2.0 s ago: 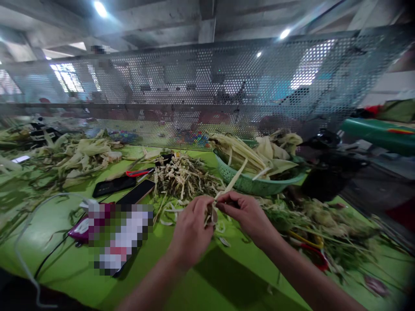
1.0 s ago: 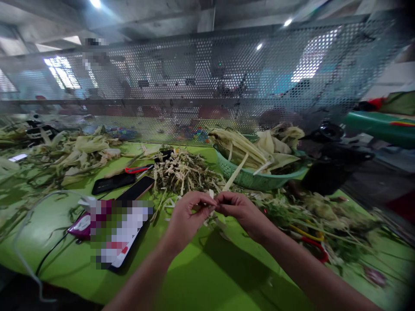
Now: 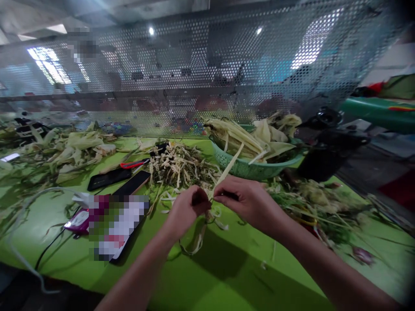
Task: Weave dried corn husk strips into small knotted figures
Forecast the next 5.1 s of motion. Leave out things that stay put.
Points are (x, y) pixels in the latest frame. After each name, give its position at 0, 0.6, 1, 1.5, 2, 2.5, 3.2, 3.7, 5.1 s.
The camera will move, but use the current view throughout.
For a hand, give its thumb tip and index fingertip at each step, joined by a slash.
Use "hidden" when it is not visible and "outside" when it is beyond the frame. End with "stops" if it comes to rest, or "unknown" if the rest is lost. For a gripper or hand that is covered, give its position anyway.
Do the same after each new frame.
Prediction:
knotted corn husk figure: (208, 213) (208, 209) (207, 208) (209, 207) (209, 209) (209, 204) (210, 200) (210, 198) (209, 205)
left hand: (211, 205)/(207, 203) (211, 199)/(205, 198) (211, 197)/(205, 197) (208, 201)/(204, 196) (202, 200)/(207, 195) (202, 196)/(208, 195) (204, 193)/(203, 193) (206, 193)/(205, 194) (207, 199)/(208, 197)
right hand: (218, 197)/(217, 200) (220, 194)/(215, 195) (216, 197)/(214, 201) (216, 198)/(211, 198) (214, 200)/(212, 201) (210, 194)/(209, 194) (219, 195)/(218, 194) (218, 193)/(216, 194) (212, 195)/(216, 200)

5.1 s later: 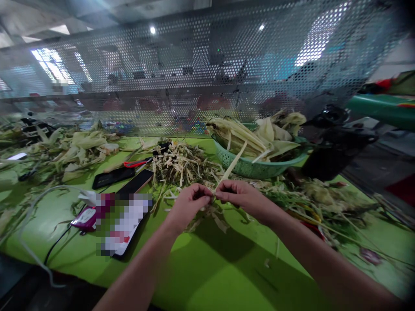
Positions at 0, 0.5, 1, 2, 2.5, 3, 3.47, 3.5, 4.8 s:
left hand: (211, 198)/(212, 196) (215, 204)/(213, 200) (211, 194)/(209, 195) (210, 192)/(207, 192) (211, 194)/(207, 192) (205, 197)/(211, 193) (206, 193)/(208, 195) (207, 193)/(208, 195) (205, 187)/(204, 188)
right hand: (215, 193)/(219, 199) (211, 192)/(217, 199) (215, 192)/(214, 191) (213, 197)/(211, 196) (215, 196)/(213, 198) (216, 197)/(215, 200) (216, 194)/(215, 197) (216, 194)/(214, 197) (215, 190)/(218, 194)

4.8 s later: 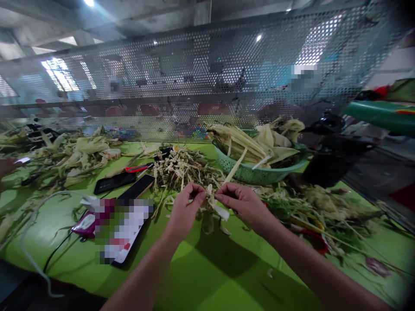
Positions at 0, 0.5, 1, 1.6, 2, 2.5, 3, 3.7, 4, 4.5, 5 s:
knotted corn husk figure: (211, 201) (209, 202) (210, 200) (209, 202) (209, 194) (212, 198) (217, 194) (212, 197) (213, 197) (207, 199) (209, 200)
scissors with red and yellow handles: (307, 233) (307, 233) (307, 233) (307, 233) (307, 233) (307, 233) (307, 233) (307, 233) (307, 233) (307, 233) (287, 226)
left hand: (206, 193)/(205, 194) (202, 190)/(203, 193) (203, 191)/(201, 194) (213, 205)/(210, 197) (207, 195)/(203, 192) (218, 204)/(219, 199) (215, 204)/(216, 204) (216, 203)/(211, 200) (215, 201)/(213, 201) (206, 198)/(203, 195) (200, 196)/(196, 192)
right hand: (216, 196)/(219, 200) (217, 197)/(211, 196) (215, 206)/(208, 191) (215, 201)/(216, 196) (222, 194)/(219, 185) (217, 195)/(216, 198) (224, 189)/(224, 193) (216, 195)/(222, 202) (218, 192)/(222, 200) (278, 184)/(274, 180) (319, 243)/(300, 229)

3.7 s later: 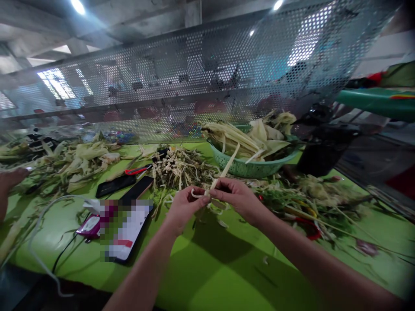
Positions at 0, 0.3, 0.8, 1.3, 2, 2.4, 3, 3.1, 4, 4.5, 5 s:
knotted corn husk figure: (209, 193) (210, 193) (205, 195) (207, 196) (205, 192) (204, 188) (207, 193) (210, 195) (219, 187) (207, 198) (207, 198)
scissors with red and yellow handles: (302, 222) (302, 222) (302, 222) (280, 215) (321, 222) (310, 211) (362, 207) (358, 214) (289, 219) (283, 208) (277, 210)
left hand: (210, 197)/(207, 195) (209, 196)/(209, 196) (201, 193)/(198, 191) (194, 192)/(192, 188) (191, 189)/(189, 186) (188, 187)/(186, 185) (196, 191)/(193, 188) (200, 197)/(194, 184) (218, 188)/(223, 200) (154, 220)/(158, 234) (161, 274)/(171, 262)
right hand: (210, 190)/(216, 196) (212, 187)/(217, 194) (267, 176)/(264, 172) (311, 229)/(293, 218) (346, 227)/(318, 210) (359, 247)/(303, 200) outside/(320, 189) outside/(311, 194) (307, 238)/(275, 201) (284, 216)/(273, 194) (280, 214)/(272, 193)

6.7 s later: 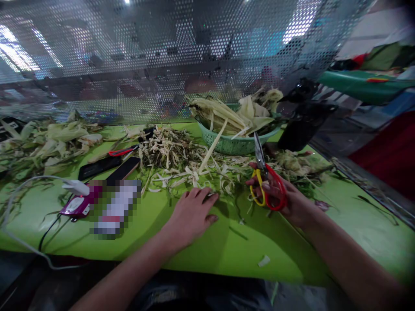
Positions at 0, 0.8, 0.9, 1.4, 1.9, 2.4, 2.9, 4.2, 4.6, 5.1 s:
knotted corn husk figure: (195, 175) (195, 175) (195, 175) (195, 175) (195, 175) (195, 175) (195, 175) (183, 159) (181, 156) (190, 163)
scissors with red and yellow handles: (265, 176) (265, 176) (265, 176) (264, 175) (264, 175) (264, 176) (265, 176) (250, 151) (218, 176) (217, 176)
left hand: (217, 218)/(220, 195) (209, 210)/(218, 202) (208, 221)/(220, 213) (222, 237)/(226, 220) (222, 250)/(229, 226) outside/(277, 256) outside (178, 157)/(174, 155) (175, 153)/(173, 154) (189, 162)/(185, 160)
right hand: (263, 185)/(255, 167) (263, 184)/(255, 166) (262, 184)/(254, 166) (262, 184)/(254, 166) (262, 184)/(254, 166) (263, 184)/(254, 166) (263, 187)/(256, 166) (259, 170)/(243, 149) (223, 183)/(209, 175) (221, 182)/(208, 177)

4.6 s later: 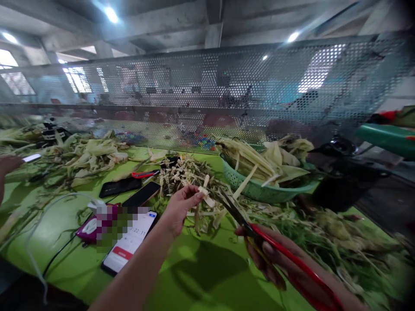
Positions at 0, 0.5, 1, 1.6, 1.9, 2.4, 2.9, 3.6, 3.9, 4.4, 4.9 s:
knotted corn husk figure: (206, 196) (218, 206) (219, 208) (216, 208) (218, 213) (218, 214) (214, 204) (219, 210) (221, 210) (218, 208) (218, 206)
scissors with red and yellow handles: (254, 235) (252, 234) (250, 234) (249, 224) (246, 227) (245, 228) (253, 221) (248, 226) (248, 227) (249, 230) (251, 231)
left hand: (203, 194)/(199, 193) (218, 207)/(211, 202) (220, 209)/(212, 204) (212, 204)/(209, 202) (217, 213)/(212, 209) (218, 215)/(211, 210) (211, 202)/(206, 199) (223, 209)/(210, 202) (227, 212)/(213, 204) (224, 210)/(211, 203) (221, 208)/(210, 201)
right hand: (260, 247)/(241, 229) (258, 245)/(239, 231) (252, 239)/(235, 234) (254, 243)/(241, 215) (249, 246)/(234, 221) (245, 242)/(234, 232) (252, 230)/(241, 217) (245, 243)/(237, 216) (245, 241)/(234, 221) (243, 240)/(234, 221) (242, 237)/(234, 231)

